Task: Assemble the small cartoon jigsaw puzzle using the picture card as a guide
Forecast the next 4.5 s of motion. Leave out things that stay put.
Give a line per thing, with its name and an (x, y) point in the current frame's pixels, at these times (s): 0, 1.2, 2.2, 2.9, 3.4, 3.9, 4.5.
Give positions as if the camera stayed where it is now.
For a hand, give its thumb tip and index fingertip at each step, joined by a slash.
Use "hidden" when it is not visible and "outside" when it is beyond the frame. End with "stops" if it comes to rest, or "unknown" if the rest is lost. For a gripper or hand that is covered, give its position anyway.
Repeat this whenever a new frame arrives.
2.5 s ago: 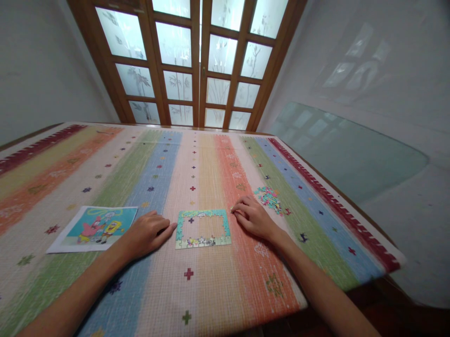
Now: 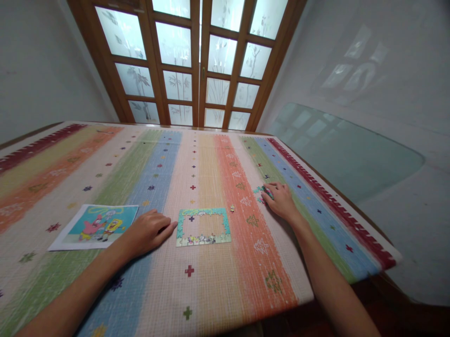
blue and white puzzle piece: hidden (272, 195) (212, 223) (202, 233) stops
left hand: (176, 225)/(164, 237) (176, 225)/(165, 236) (176, 223)/(164, 235) (194, 242)/(200, 239) stops
right hand: (264, 193)/(261, 188) (272, 195)/(268, 194) (216, 222)/(215, 221) (207, 231)/(203, 233) (206, 231)/(203, 235) (204, 232)/(204, 234) (278, 197)/(279, 199)

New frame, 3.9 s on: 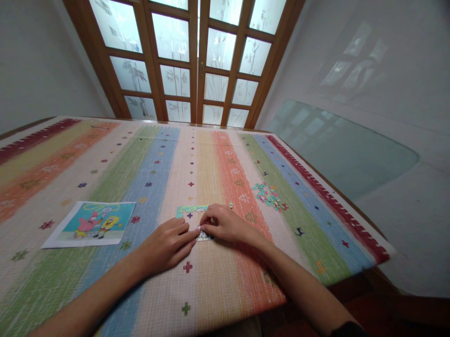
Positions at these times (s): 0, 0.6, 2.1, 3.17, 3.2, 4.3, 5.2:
pale blue puzzle piece: hidden (274, 194) (197, 215) (198, 216) (198, 216) (198, 214) hidden
right hand: (202, 228)/(202, 230) (276, 194)/(277, 196) (200, 217)/(200, 216) (201, 217)/(200, 219) (202, 217)/(199, 219) (260, 185)/(252, 185) (276, 194)/(273, 193)

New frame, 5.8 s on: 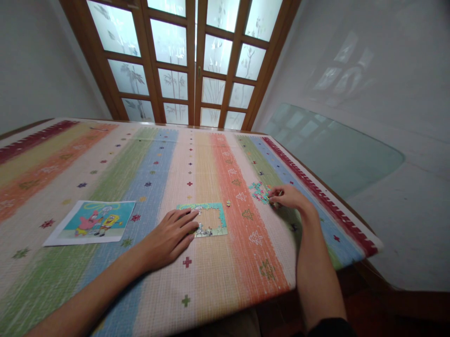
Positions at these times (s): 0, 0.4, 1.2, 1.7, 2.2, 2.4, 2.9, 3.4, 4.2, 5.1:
teal and pink puzzle piece: hidden hidden hidden (272, 199) (263, 194) (246, 195) (203, 213) stops
right hand: (271, 199)/(269, 200) (273, 203)/(272, 201) (281, 200)/(276, 199) (271, 204)/(273, 204) (264, 197)/(264, 195) (249, 194)/(246, 195) (208, 215)/(203, 217) (202, 217)/(203, 214) (204, 213)/(203, 213) (233, 198)/(231, 199)

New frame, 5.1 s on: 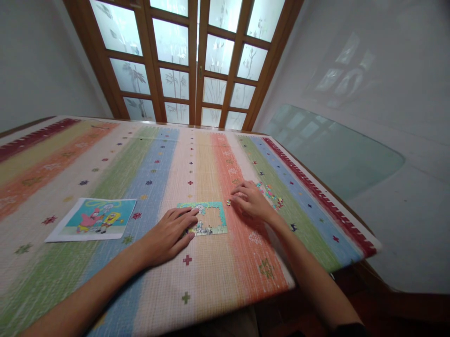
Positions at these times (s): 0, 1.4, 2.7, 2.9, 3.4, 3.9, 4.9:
teal puzzle piece: hidden (271, 198) (257, 208) (256, 208) (255, 210) (227, 213) (228, 194)
right hand: (233, 197)/(231, 198) (273, 199)/(270, 200) (263, 208)/(257, 209) (262, 209)/(255, 206) (255, 212)/(256, 212) (230, 212)/(227, 212) (230, 205)/(231, 206)

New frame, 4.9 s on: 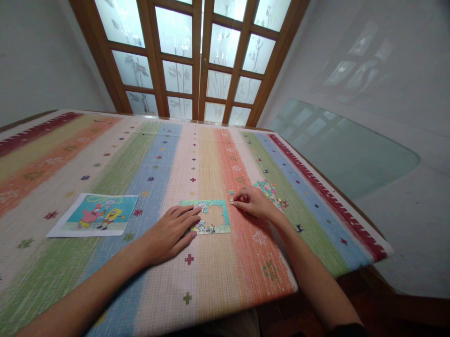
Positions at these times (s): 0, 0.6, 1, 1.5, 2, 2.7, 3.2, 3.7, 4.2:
multicolored puzzle piece: hidden hidden hidden hidden hidden (272, 195) (272, 198) (271, 199) (222, 218)
right hand: (234, 203)/(234, 204) (235, 208)/(235, 207) (234, 211)/(233, 210) (251, 188)/(248, 188) (276, 184)/(267, 181) (273, 202)/(270, 198) (273, 202)/(271, 201) (273, 202)/(272, 200) (222, 218)/(221, 217)

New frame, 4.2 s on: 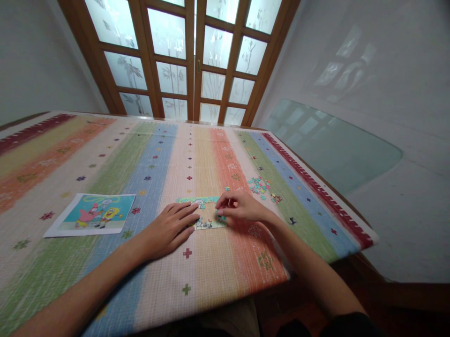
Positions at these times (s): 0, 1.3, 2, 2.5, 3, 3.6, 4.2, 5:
multicolored puzzle piece: (219, 213) (201, 217) stops
left hand: (191, 228)/(201, 221) (192, 228)/(200, 220) (192, 226)/(197, 207) stops
right hand: (218, 213)/(218, 212) (201, 218)/(204, 221) (219, 207)/(216, 208) (255, 192)/(252, 191) (259, 200)/(257, 200) (259, 196)/(256, 194) (273, 196)/(269, 196) (279, 199)/(276, 198)

